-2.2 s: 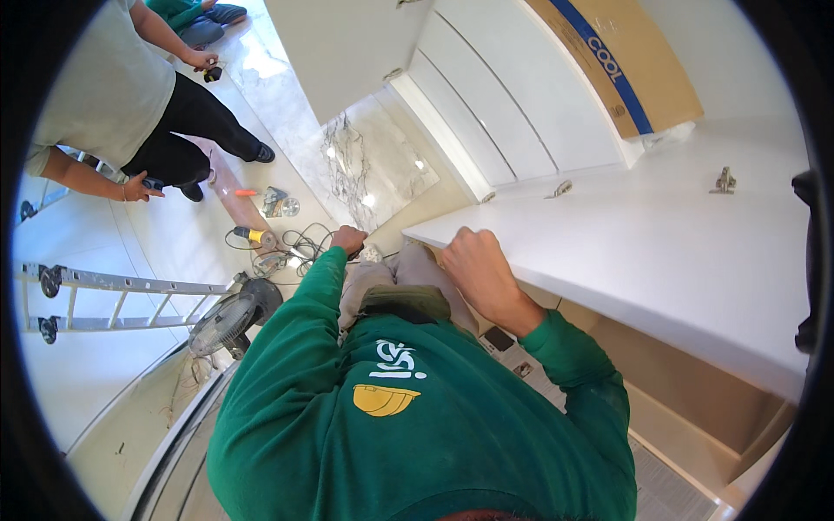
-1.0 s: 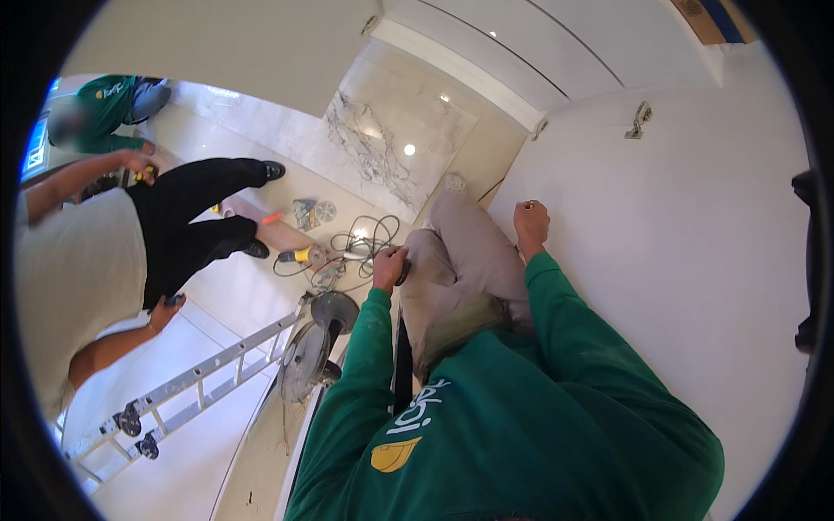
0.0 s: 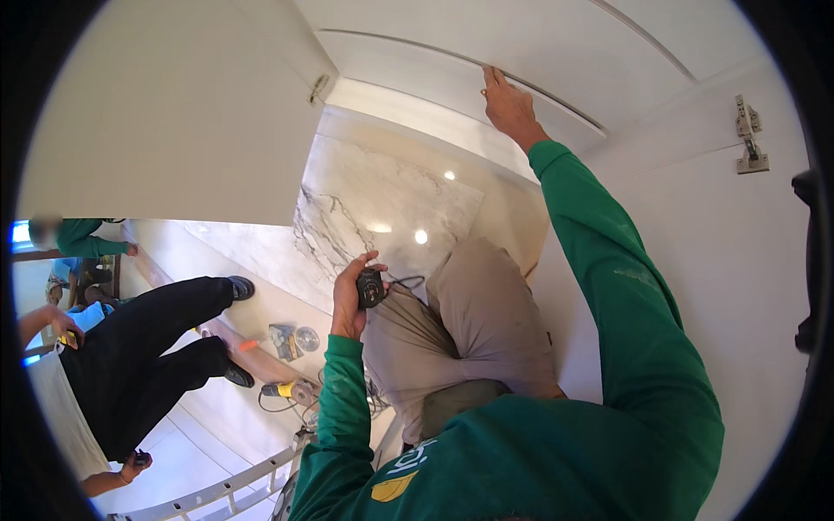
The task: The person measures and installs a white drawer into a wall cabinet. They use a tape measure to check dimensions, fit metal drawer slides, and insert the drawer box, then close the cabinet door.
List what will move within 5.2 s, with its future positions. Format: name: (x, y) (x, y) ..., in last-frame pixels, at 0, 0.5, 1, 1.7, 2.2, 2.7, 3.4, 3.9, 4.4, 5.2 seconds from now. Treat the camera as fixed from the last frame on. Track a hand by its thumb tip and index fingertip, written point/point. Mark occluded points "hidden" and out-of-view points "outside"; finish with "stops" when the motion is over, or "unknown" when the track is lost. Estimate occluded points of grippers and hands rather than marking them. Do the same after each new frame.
white drawer: (463, 87) (458, 84) (439, 93) (458, 92) (461, 107) (435, 141) (426, 155) (423, 157) (426, 146) (417, 160)
black tape measure: (370, 287) (358, 294) (367, 290) (363, 294) (354, 290) (359, 274) (354, 275) (346, 270) (331, 297) (340, 253)
yellow pencil: (515, 145) (476, 88) (474, 103) (463, 104) (457, 140) (444, 198) (447, 224) (434, 243) (432, 240) (381, 235)
left hand: (361, 258)/(376, 255) (345, 270)/(359, 263) (354, 265)/(368, 262) (354, 267)/(366, 266) (346, 262)/(359, 261) (348, 250)/(361, 247) (338, 253)/(351, 249) (326, 250)/(340, 241) (311, 279)/(323, 269) (327, 234)/(327, 227)
right hand: (488, 93)/(490, 68) (486, 85)/(488, 79) (474, 106)/(479, 97) (460, 111)/(470, 103) (453, 142)/(466, 137) (443, 196)/(456, 192) (440, 222)/(449, 211) (435, 241)/(432, 224) (440, 239)/(432, 218) (364, 244)/(367, 238)

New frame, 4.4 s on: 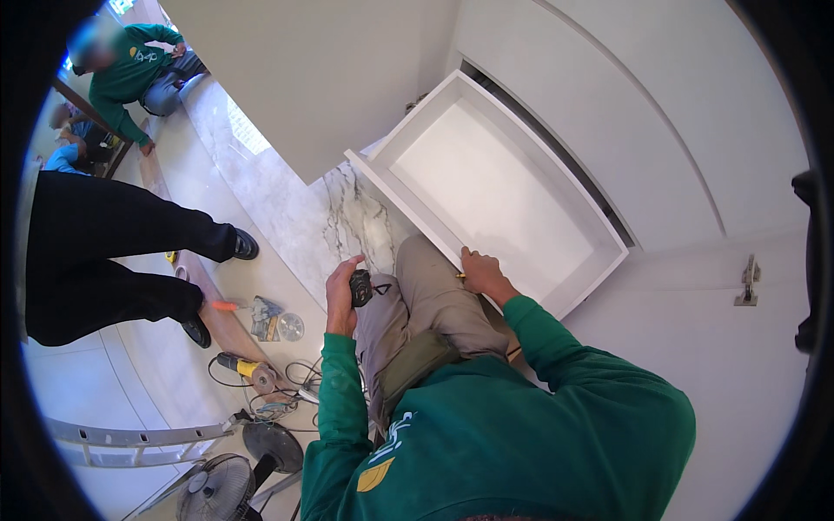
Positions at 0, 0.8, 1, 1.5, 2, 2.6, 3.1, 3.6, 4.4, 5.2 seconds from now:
white drawer: (487, 195) (479, 202) (479, 202) (479, 202) (479, 202) (479, 202) (479, 202) (479, 202) (479, 202) (470, 192)
black tape measure: (360, 287) (394, 247) (393, 226) (356, 197) (361, 190) (363, 189) (363, 189) (365, 187) (363, 188) (408, 255)
yellow pencil: (461, 276) (436, 248) (428, 225) (483, 99) (502, 88) (505, 88) (504, 89) (505, 90) (507, 91) hidden
left hand: (350, 261)/(362, 257) (394, 224)/(388, 220) (406, 203)/(390, 192) (367, 187)/(363, 190) (370, 185)/(367, 188) (372, 185)/(368, 187) (373, 185)/(367, 189) (378, 180)/(368, 189) (378, 180)/(368, 192) (421, 221)/(411, 242)
right hand: (468, 278)/(469, 257) (418, 249)/(419, 246) (410, 228)/(407, 228) (465, 101)/(467, 105) (485, 85)/(488, 88) (487, 85)/(490, 89) (485, 82)/(488, 86) (485, 83)/(488, 85) (487, 83)/(487, 87) (518, 139)/(523, 134)

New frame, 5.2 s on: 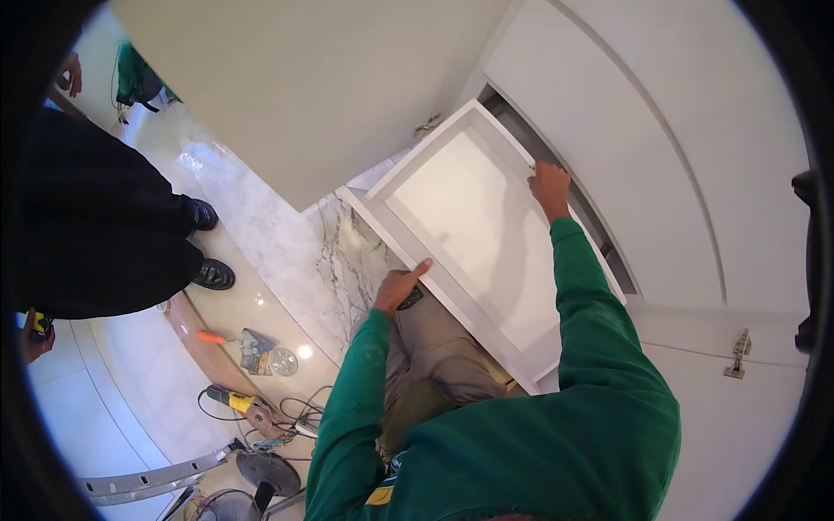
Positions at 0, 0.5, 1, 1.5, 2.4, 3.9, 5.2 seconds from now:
white drawer: (480, 234) (473, 236) (459, 232) (456, 231) (451, 246) (459, 246) (470, 255)
black tape measure: (410, 298) (414, 314) (413, 323) (408, 321) hidden hidden (396, 265)
metal drawer slide: hidden (489, 108) (487, 112) (487, 119) (490, 132) (486, 137) (498, 212)
left hand: (427, 266)/(412, 281) (429, 286)/(412, 290) (429, 290)/(412, 295) (428, 292)/(412, 293) (418, 305)/(407, 307) (389, 197)/(375, 190) (422, 229)/(420, 236)
right hand: (533, 177)/(538, 172) (519, 168)/(534, 169) (487, 111)/(489, 124) (490, 111)/(494, 120) (499, 123)/(500, 134) (533, 135)/(528, 136) (502, 188)/(497, 209)

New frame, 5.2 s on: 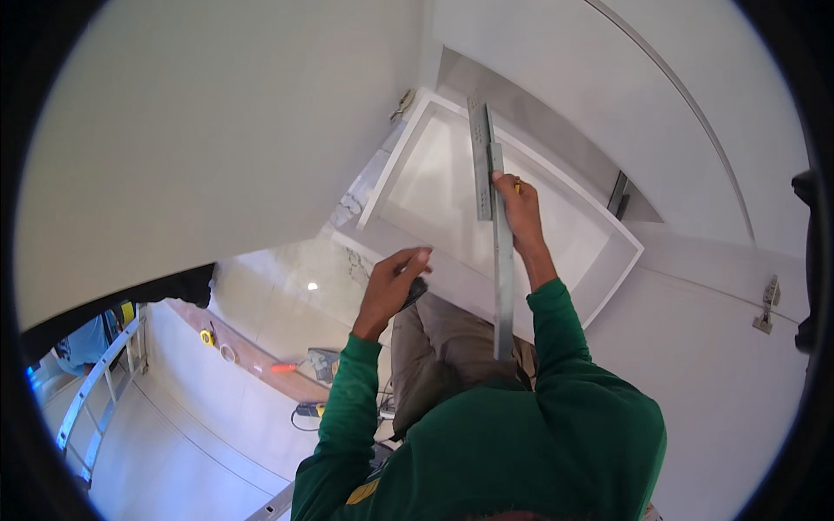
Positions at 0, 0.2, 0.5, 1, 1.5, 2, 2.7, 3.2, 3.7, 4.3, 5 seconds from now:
black tape measure: (413, 292) (435, 285) (441, 307) (462, 360) (481, 387) (479, 401) (487, 385) (475, 398) (469, 388) (452, 363) (430, 285)
metal drawer slide: (494, 215) (468, 243) (464, 277) (481, 289) (498, 308) (512, 372) (504, 318) (498, 308) (488, 304) (472, 277) (466, 282)
yellow pencil: (517, 188) (493, 227) (483, 240) (508, 202) (527, 208) (549, 195) (524, 245) (545, 198) (548, 205) (493, 278) (490, 289)
left hand: (425, 254)/(427, 250) (453, 256)/(443, 237) (464, 306)/(450, 281) (474, 356)/(470, 345) (487, 381)/(486, 362) (487, 393)/(489, 378) (494, 375)/(492, 360) (474, 383)/(472, 369) (458, 373)/(458, 365) (429, 350)/(430, 337) (406, 268)/(417, 246)
right hand: (495, 173)/(496, 195) (467, 209)/(474, 234) (461, 228)/(470, 235) (490, 199)/(483, 200) (505, 213)/(504, 207) (534, 190)/(531, 201) (508, 246)/(511, 258) (527, 195)/(520, 202) (541, 202)/(527, 201) (492, 263)/(480, 265) (482, 296)/(461, 268)

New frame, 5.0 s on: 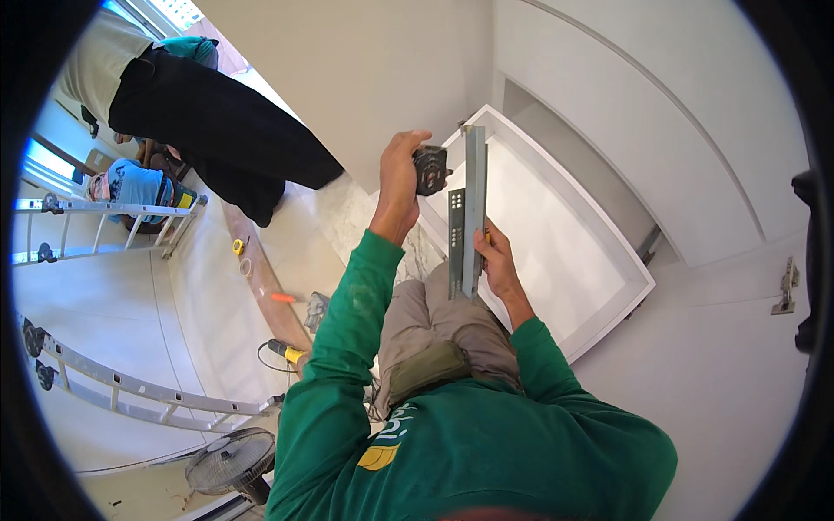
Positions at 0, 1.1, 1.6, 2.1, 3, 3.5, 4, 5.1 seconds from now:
black tape measure: (429, 169) (442, 184) (434, 301) (441, 298) (447, 287) (454, 284) stops
metal drawer slide: (468, 219) (470, 213) (511, 178) (509, 188) (515, 188) (510, 188) (507, 191) (506, 193)
yellow pencil: (487, 236) (492, 238) (523, 194) (514, 214) hidden hidden hidden hidden
left hand: (414, 131)/(430, 137) (432, 141)/(443, 155) (440, 275)/(443, 283) (443, 282)/(444, 289) (455, 276)/(452, 279) (458, 271)/(458, 273) (457, 275)/(456, 279) (457, 271)/(456, 280)
right hand: (476, 230)/(469, 212) (476, 230)/(478, 202) (515, 186)/(505, 173) (527, 182)/(507, 178) (541, 181)/(519, 166) (528, 188)/(505, 176) (532, 185)/(507, 171) (532, 184)/(510, 168)

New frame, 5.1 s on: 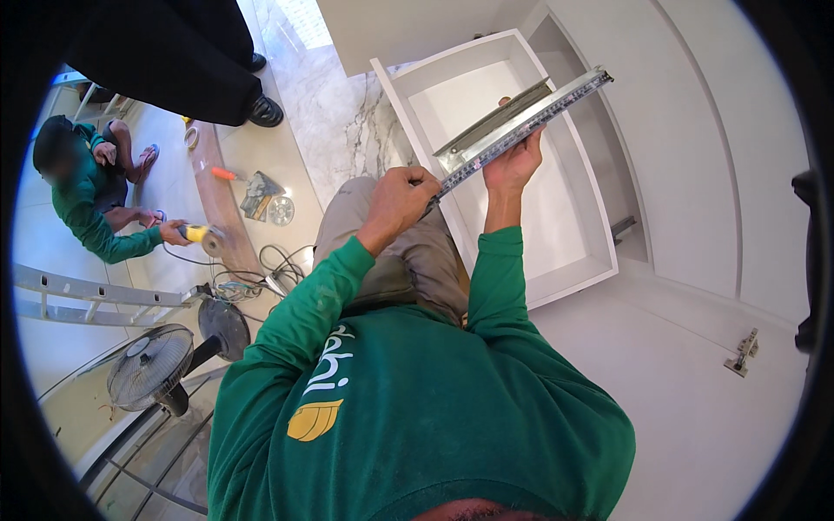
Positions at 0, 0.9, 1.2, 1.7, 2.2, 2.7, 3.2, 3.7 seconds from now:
black tape measure: (426, 201) (423, 206) (427, 204) (428, 205) (426, 207) (414, 210) (403, 224) (453, 130)
metal drawer slide: (513, 121) (515, 122) (513, 119) (512, 120) (509, 122) (515, 122) (501, 138) (487, 134)
left hand: (434, 184)/(429, 194) (434, 185)/(429, 196) (439, 182)/(435, 192) (441, 182)/(435, 195) (438, 185)/(435, 197) (428, 185)/(422, 199) (408, 193)/(411, 201) (463, 116)/(465, 106)
right hand: (546, 124)/(528, 98) (548, 127)/(530, 100) (545, 125)/(526, 99) (543, 126)/(523, 100) (541, 127)/(517, 102) (531, 130)/(504, 116) (524, 139)/(500, 129) (498, 141)/(482, 129)

